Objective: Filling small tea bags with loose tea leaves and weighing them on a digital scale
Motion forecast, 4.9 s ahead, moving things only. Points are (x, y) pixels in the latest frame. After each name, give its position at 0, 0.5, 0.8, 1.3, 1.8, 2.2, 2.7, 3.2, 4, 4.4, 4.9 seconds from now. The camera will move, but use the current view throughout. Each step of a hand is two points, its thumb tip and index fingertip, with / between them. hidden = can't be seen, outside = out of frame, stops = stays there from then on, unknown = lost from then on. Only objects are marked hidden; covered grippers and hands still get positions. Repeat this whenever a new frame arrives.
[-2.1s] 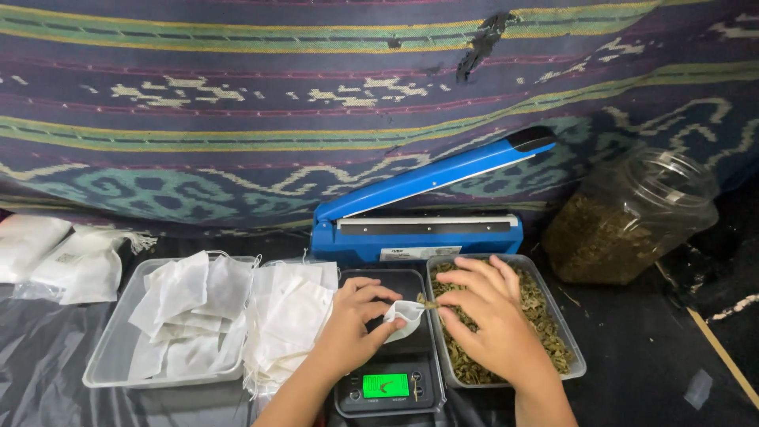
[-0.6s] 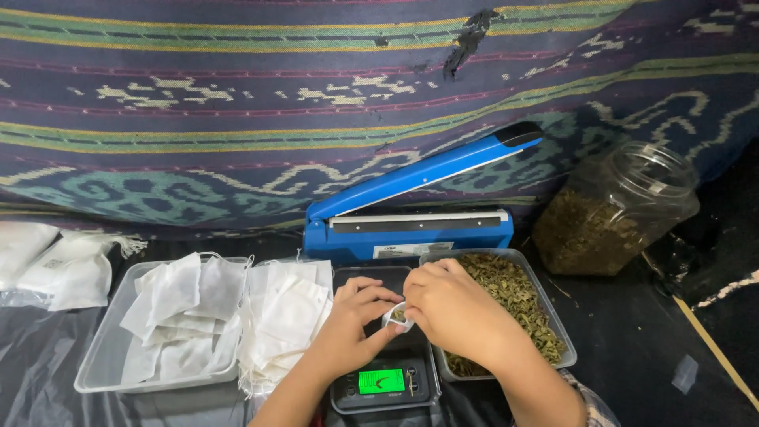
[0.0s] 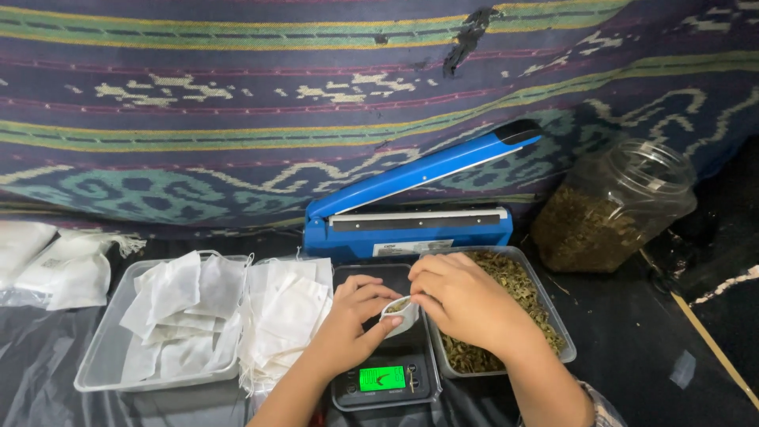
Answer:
left hand: (400, 320)/(405, 305) (399, 322)/(401, 306) (398, 316)/(403, 305) (399, 319)/(404, 309) (404, 327)/(398, 316) (404, 329)/(393, 318) (396, 321)/(393, 317) (394, 319)/(398, 313) stops
right hand: (414, 298)/(416, 300) (406, 306)/(404, 304) (399, 323)/(414, 316) (408, 324)/(408, 318) (416, 308)/(409, 302) (409, 315)/(412, 293) (406, 322)/(405, 330) (396, 322)/(400, 315) (450, 310)/(445, 289) (465, 290)/(457, 284) (447, 287)/(437, 282)

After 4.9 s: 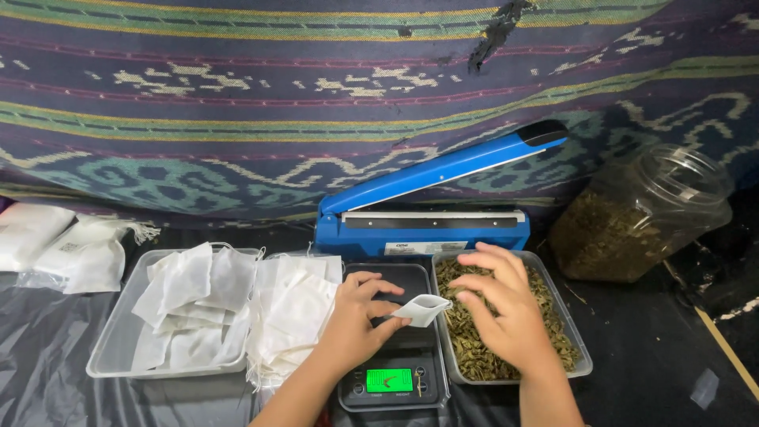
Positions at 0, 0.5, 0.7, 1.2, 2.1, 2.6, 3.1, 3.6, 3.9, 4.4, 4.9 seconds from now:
right hand: (463, 292)/(452, 286) (436, 309)/(429, 303) (437, 310)/(432, 302) (441, 305)/(427, 302) (425, 320)/(423, 323) (476, 288)/(479, 277) (481, 293)/(476, 298) (474, 293)/(471, 296) (465, 298)/(462, 299) (431, 316)/(428, 311) (429, 315)/(434, 310)

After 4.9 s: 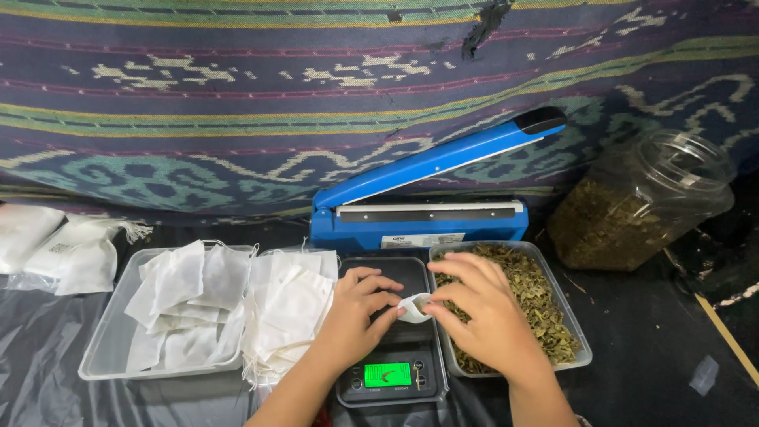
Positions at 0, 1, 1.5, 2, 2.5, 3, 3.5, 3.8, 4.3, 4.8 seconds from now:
right hand: (425, 309)/(431, 304) (459, 306)/(463, 288) (451, 291)/(449, 289) (426, 303)/(419, 297) (433, 302)/(423, 297) (463, 304)/(464, 305) (467, 278)/(464, 277) (436, 297)/(432, 290) (429, 305)/(420, 292) (422, 304)/(409, 281)

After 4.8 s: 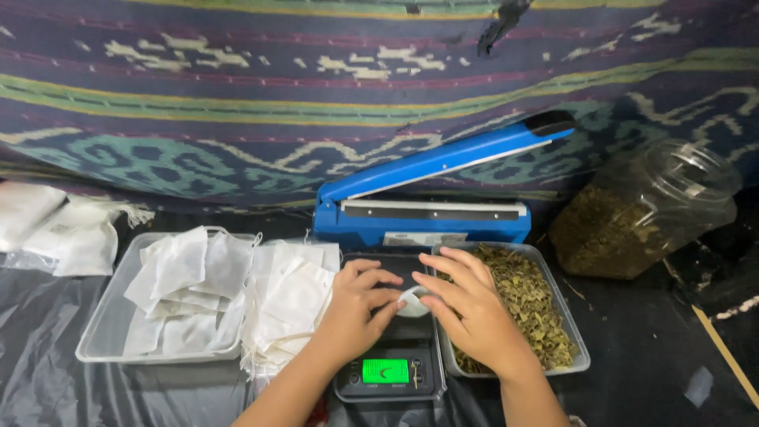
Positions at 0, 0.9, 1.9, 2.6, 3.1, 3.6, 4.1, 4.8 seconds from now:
left hand: (403, 303)/(403, 301) (395, 292)/(399, 291) (400, 298)/(405, 294) (410, 314)/(406, 301) (405, 315)/(403, 302) (415, 322)/(408, 307) (415, 328)/(409, 310) (406, 318)/(407, 303)
right hand: (425, 299)/(412, 275) (425, 303)/(423, 291) (427, 312)/(417, 288) (422, 311)/(423, 305) (412, 321)/(422, 310) (414, 317)/(412, 313) (414, 321)/(414, 317) (466, 306)/(464, 306)

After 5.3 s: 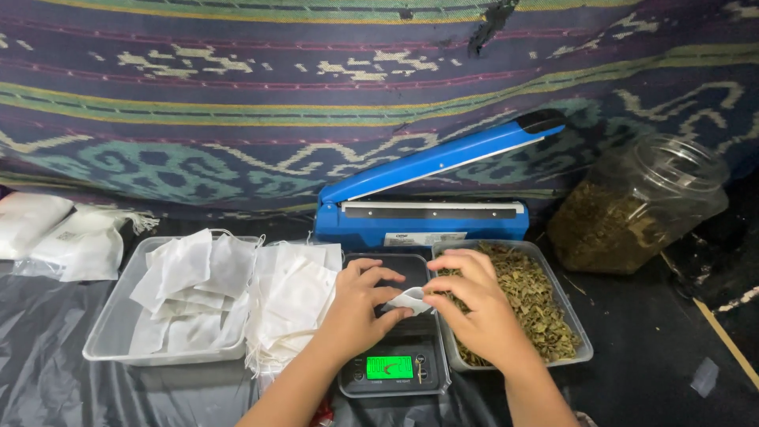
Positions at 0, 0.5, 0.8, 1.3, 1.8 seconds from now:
right hand: (428, 294)/(424, 294) (421, 299)/(420, 285) (455, 297)/(459, 288) (481, 278)/(475, 284) (454, 281)/(451, 283)

